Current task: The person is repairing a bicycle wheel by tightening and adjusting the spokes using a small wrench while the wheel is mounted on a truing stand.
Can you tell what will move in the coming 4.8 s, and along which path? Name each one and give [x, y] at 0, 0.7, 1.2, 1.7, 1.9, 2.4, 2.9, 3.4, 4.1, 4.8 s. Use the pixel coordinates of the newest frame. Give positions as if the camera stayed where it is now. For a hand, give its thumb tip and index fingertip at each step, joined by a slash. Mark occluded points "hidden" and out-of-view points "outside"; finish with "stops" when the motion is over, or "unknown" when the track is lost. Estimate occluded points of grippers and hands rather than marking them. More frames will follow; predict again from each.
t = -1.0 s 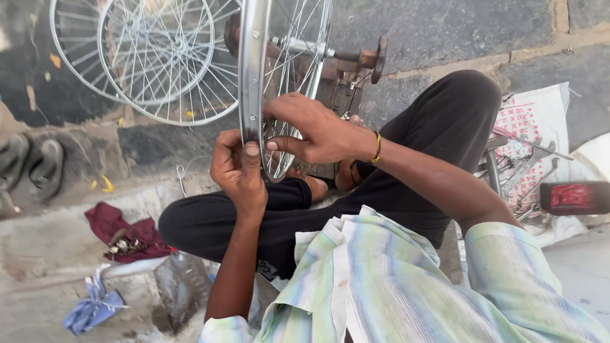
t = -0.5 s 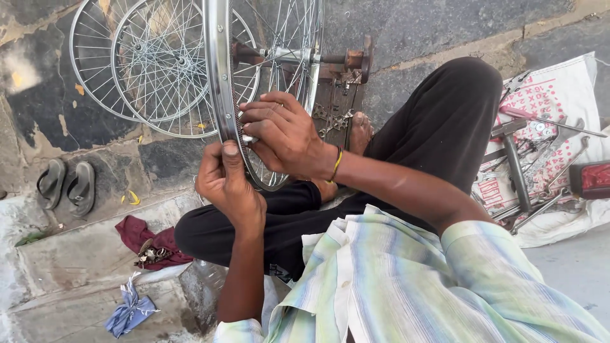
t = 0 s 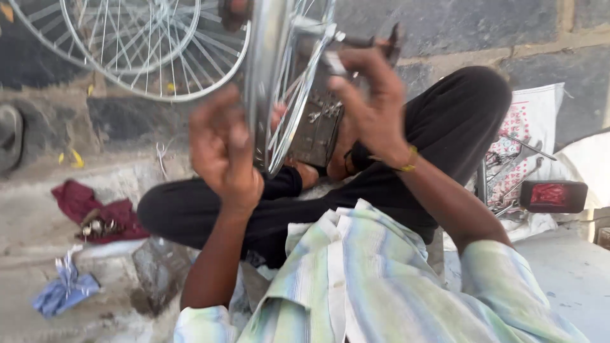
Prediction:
silver spoked bicycle wheel: [284, 48] [309, 78] [309, 78] [309, 78] [293, 75] [300, 54] [308, 98] stops
small round metal spoke wrench: [334, 63] [331, 176] [328, 174] [342, 153] [359, 115] [368, 107] [351, 135] stops
left hand: [244, 124]/[244, 102] [300, 122]/[296, 124] [301, 120]/[297, 119] [286, 96]/[284, 89] [250, 98]/[259, 46] [307, 74]/[293, 11] [250, 21]/[265, 22] [290, 1]/[289, 14] [281, 1]/[287, 9] [280, 21]/[283, 27]
right hand: [333, 82]/[334, 71] [329, 184]/[331, 179] [324, 184]/[328, 178] [341, 156]/[346, 150] [357, 120]/[362, 117] [364, 111]/[368, 106] [397, 64]/[396, 70] [419, 65]/[417, 61] [422, 42]/[411, 52] [424, 67]/[423, 63]

